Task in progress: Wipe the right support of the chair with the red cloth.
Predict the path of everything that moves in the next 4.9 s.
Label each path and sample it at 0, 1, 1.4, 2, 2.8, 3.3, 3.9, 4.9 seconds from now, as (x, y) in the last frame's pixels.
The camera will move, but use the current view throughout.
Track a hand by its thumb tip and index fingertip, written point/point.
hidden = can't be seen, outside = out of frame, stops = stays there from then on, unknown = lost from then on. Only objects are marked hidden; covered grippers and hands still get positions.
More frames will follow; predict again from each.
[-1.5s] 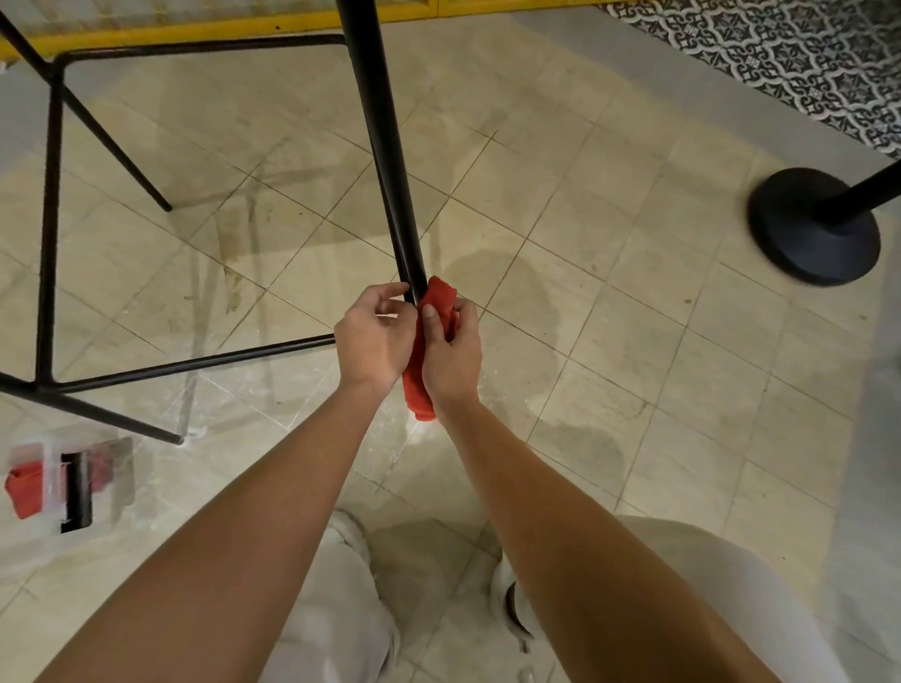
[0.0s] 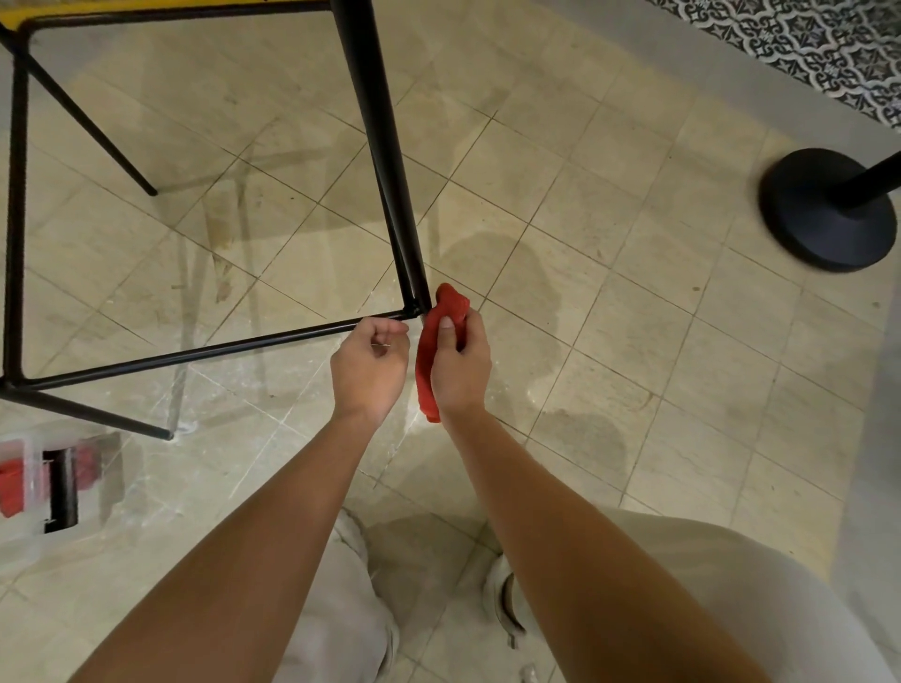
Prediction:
red cloth: (432, 348) (435, 368) (433, 364) (439, 372) (442, 387) (440, 390) (458, 386) (446, 368)
left hand: (397, 330)/(407, 322) (416, 335)/(418, 320) (409, 330)/(414, 321) (412, 337)/(416, 326) (413, 344)/(412, 330) (421, 351)/(418, 338) (453, 348)/(444, 344) (436, 336)/(429, 328)
right hand: (447, 319)/(442, 305) (443, 335)/(438, 328) (440, 335)/(436, 328) (446, 350)/(442, 343) (448, 360)/(444, 355) (445, 362)/(445, 356) (463, 343)/(451, 351) (475, 321)/(449, 334)

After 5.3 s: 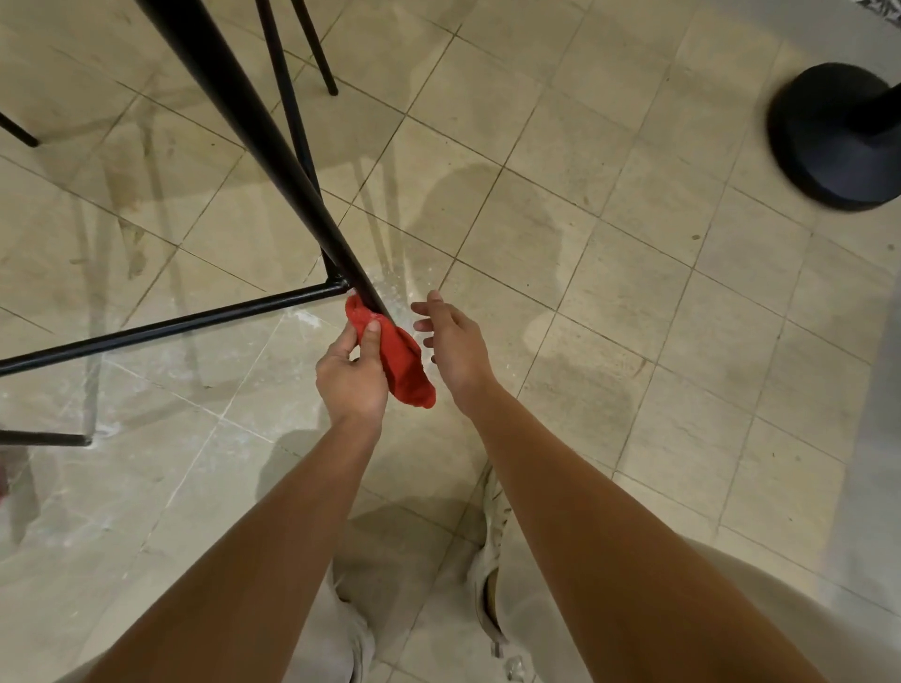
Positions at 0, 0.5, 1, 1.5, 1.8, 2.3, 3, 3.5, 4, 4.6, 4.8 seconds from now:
red cloth: (396, 355) (405, 367) (407, 370) (411, 399) (405, 390) (389, 350) (396, 357) (402, 369) (401, 366) (394, 359) (394, 367)
left hand: (371, 319)/(368, 308) (387, 341)/(400, 334) (387, 354)/(400, 344) (404, 363)/(402, 359) (400, 364)/(417, 344) (354, 336)/(367, 316) (363, 314)/(374, 308) (369, 319)/(377, 316) (374, 320)/(386, 317) (365, 331)/(376, 325) (349, 327)/(360, 320)
right hand: (434, 291)/(409, 305) (426, 306)/(406, 326) (433, 317)/(411, 339) (401, 343)/(416, 338) (412, 337)/(407, 344) (394, 302)/(389, 315) (406, 320)/(398, 321) (417, 337)/(408, 337) (413, 332)/(406, 332) (403, 317)/(397, 314) (403, 318)/(400, 313)

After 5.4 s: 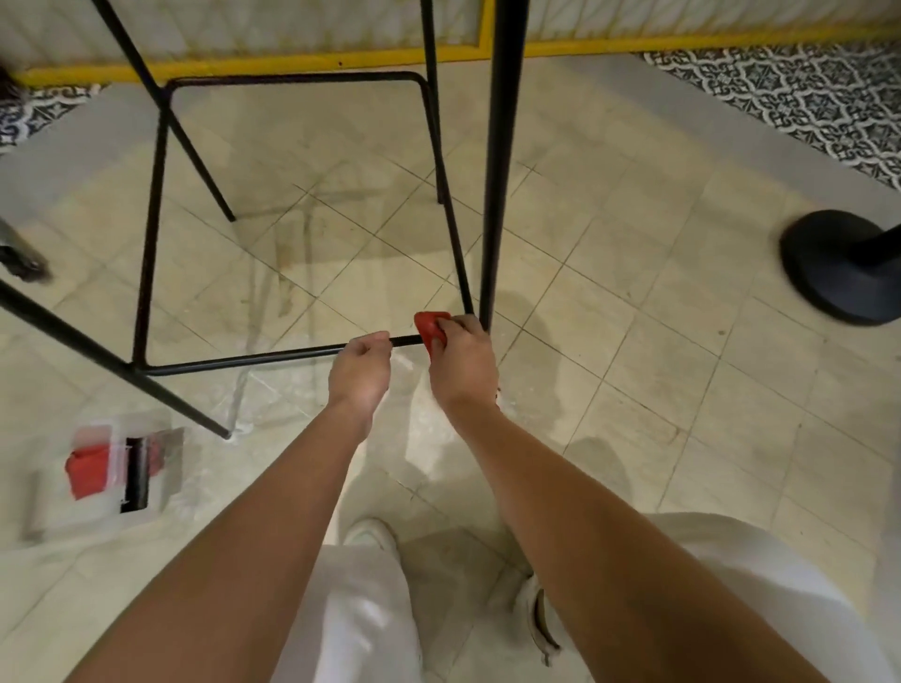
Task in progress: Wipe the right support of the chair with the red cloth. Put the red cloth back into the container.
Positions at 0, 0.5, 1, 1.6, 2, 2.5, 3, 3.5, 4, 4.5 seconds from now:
red cloth: (431, 331) (363, 342) (329, 347) (415, 335) (314, 350) (217, 386) (134, 434) (20, 491) (39, 476) (67, 475)
left hand: (380, 339)/(389, 333) (315, 344)/(324, 331) (307, 341)/(311, 333) (329, 351)/(336, 336) (284, 363)/(287, 356) (209, 369)/(237, 372) (75, 436)/(90, 419) outside (9, 489)/(8, 481) (65, 482)/(47, 481)
right hand: (441, 332)/(439, 316) (379, 345)/(370, 330) (350, 351)/(337, 335) (432, 346)/(424, 321) (333, 354)/(319, 336) (230, 392)/(211, 376) (123, 456)/(165, 400) (29, 478)/(45, 447) (64, 459)/(36, 472) (79, 465)/(67, 461)

